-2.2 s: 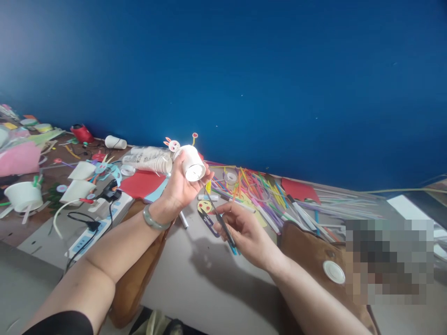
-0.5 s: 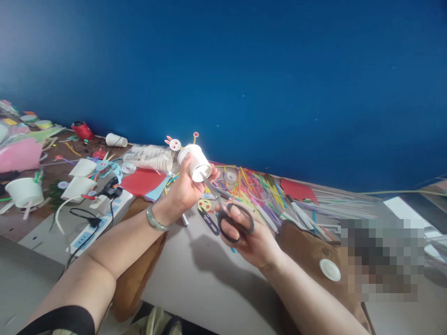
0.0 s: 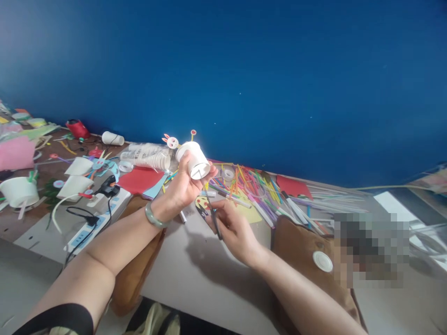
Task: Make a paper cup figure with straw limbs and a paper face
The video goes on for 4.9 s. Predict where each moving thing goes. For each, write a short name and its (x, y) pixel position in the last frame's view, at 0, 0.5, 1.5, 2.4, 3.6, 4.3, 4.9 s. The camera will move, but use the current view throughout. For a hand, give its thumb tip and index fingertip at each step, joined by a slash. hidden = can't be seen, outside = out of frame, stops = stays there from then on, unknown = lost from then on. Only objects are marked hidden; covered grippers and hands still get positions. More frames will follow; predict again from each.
white paper cup: (195, 161) (184, 154) (193, 164) (195, 159) (208, 168) stops
black-handled scissors: (213, 214) (237, 208) hidden (281, 209) stops
small dark purple thread snips: (201, 211) (201, 211) (201, 211) (210, 197) (233, 206) (232, 205) (227, 196)
left hand: (188, 145)/(201, 154) (180, 140)/(189, 144) (189, 149)/(202, 158) (182, 145)/(201, 160) (198, 155)/(220, 167) (202, 156)/(225, 174) (196, 152)/(221, 170)
right hand: (208, 213)/(212, 208) (238, 216)/(234, 210) (241, 210)/(245, 203) (207, 204)/(204, 207) (233, 190)/(221, 205) (235, 192)/(221, 205) (229, 193)/(221, 206)

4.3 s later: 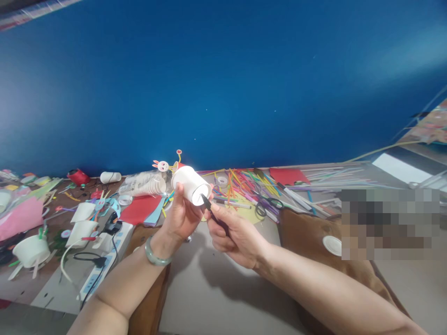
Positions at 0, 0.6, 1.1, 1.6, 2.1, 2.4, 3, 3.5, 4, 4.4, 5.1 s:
small dark purple thread snips: (214, 214) (209, 207) (213, 212) (216, 212) (209, 204) (209, 203) (211, 203) (214, 206) (215, 206) (215, 207) (223, 208)
right hand: (213, 201)/(208, 217) (209, 204)/(209, 217) (210, 204)/(208, 217) (211, 200)/(209, 214) (211, 200)/(213, 214) (211, 201)/(216, 213) (211, 205)/(218, 214) (214, 208)/(222, 217) (215, 206)/(224, 218) (215, 207)/(227, 219) (211, 212)/(220, 211)

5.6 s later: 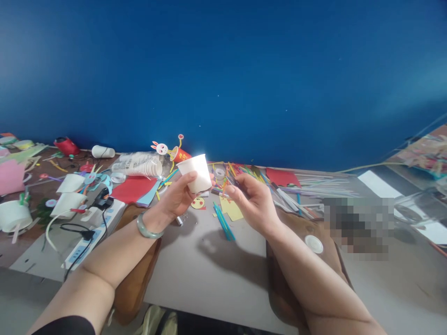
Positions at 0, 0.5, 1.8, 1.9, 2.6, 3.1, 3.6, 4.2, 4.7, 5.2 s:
white paper cup: (196, 173) (199, 175) (215, 201) (214, 200) (216, 209) (216, 207) (212, 197) (204, 186) (210, 196) (207, 193)
small dark purple thread snips: (222, 190) (223, 189) (235, 193) (236, 193) (242, 198) (243, 198) (249, 191) (254, 191) (247, 195) (252, 193)
left hand: (198, 169)/(205, 169) (208, 176)/(207, 171) (228, 226)/(218, 182) (228, 225)/(219, 182) (227, 240)/(223, 189) (228, 230)/(222, 191) (226, 218)/(216, 183) (218, 205)/(208, 174) (223, 216)/(218, 183) (221, 210)/(212, 177)
right hand: (225, 184)/(236, 192) (223, 182)/(236, 192) (223, 191)/(221, 184) (224, 191)/(224, 185) (231, 198)/(228, 195) (232, 198)/(229, 196) (233, 188)/(233, 189) (235, 194)/(245, 190) (228, 207)/(237, 189) (235, 199)/(245, 190)

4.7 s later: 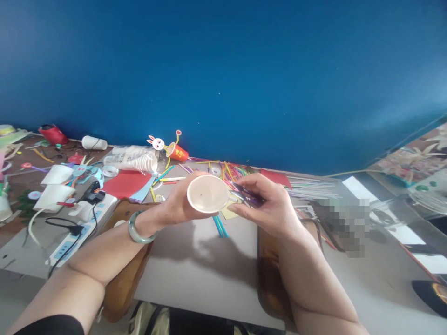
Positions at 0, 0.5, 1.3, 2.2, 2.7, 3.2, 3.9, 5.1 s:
white paper cup: (207, 194) (205, 190) (210, 202) (194, 177) (195, 182) stops
small dark purple thread snips: (245, 195) (250, 192) (255, 191) (235, 189) (234, 190) stops
left hand: (219, 214)/(216, 181) (218, 208)/(211, 175) (216, 220)/(218, 185) (207, 191)/(204, 171) (206, 194)/(205, 175) (206, 194)/(205, 175) (206, 196)/(205, 173) (208, 201)/(208, 181)
right hand: (226, 205)/(235, 188) (233, 198)/(243, 190) (237, 194)/(244, 191) (228, 192)/(231, 194) (227, 192)/(237, 201) (226, 191)/(237, 201) (226, 191)/(243, 203) (225, 192)/(241, 204)

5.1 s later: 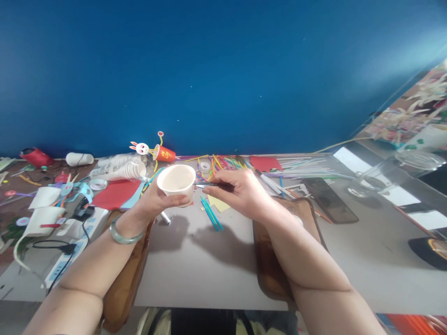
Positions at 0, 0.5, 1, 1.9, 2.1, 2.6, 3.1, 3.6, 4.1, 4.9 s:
white paper cup: (177, 182) (177, 182) (179, 184) (176, 182) (177, 183) (175, 182) (175, 184) (177, 186) (179, 188) (182, 193)
small dark purple thread snips: (213, 185) (211, 184) (213, 187) (210, 183) (213, 184) (210, 184) (206, 183) (204, 182) (203, 183) (200, 185)
left hand: (190, 197)/(189, 178) (190, 197)/(189, 177) (192, 199)/(188, 173) (189, 194)/(189, 175) (189, 195)/(189, 176) (186, 192)/(187, 173) (172, 184)/(187, 171) (177, 187)/(192, 172) stops
right hand: (203, 186)/(222, 196) (200, 186)/(214, 196) (201, 188)/(218, 197) (202, 184)/(216, 197) (203, 185)/(215, 193) (203, 184)/(217, 196) (203, 188)/(209, 185) (206, 185)/(214, 189) (205, 188)/(209, 186) (208, 190)/(204, 184)

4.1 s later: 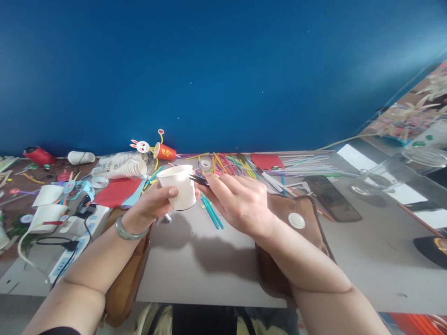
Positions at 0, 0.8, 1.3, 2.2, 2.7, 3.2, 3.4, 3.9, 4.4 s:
white paper cup: (178, 186) (182, 191) (176, 187) (177, 192) (179, 196) (178, 197) (179, 192) (182, 183) (189, 194)
small dark purple thread snips: (202, 181) (200, 183) (205, 185) (203, 195) (203, 201) (201, 203) (209, 198) (222, 181) (221, 187)
left hand: (178, 187)/(193, 177) (174, 186)/(193, 175) (169, 181)/(192, 174) (171, 194)/(191, 191) (174, 206)/(190, 202) (173, 209)/(189, 203) (178, 205)/(192, 195) (196, 203)/(186, 170) (203, 219)/(196, 180)
right hand: (204, 186)/(208, 184) (207, 188)/(203, 182) (204, 190)/(211, 187) (203, 200)/(217, 198) (203, 205)/(218, 204) (203, 207)/(219, 207) (208, 201)/(224, 203) (214, 183)/(222, 183) (205, 197)/(219, 189)

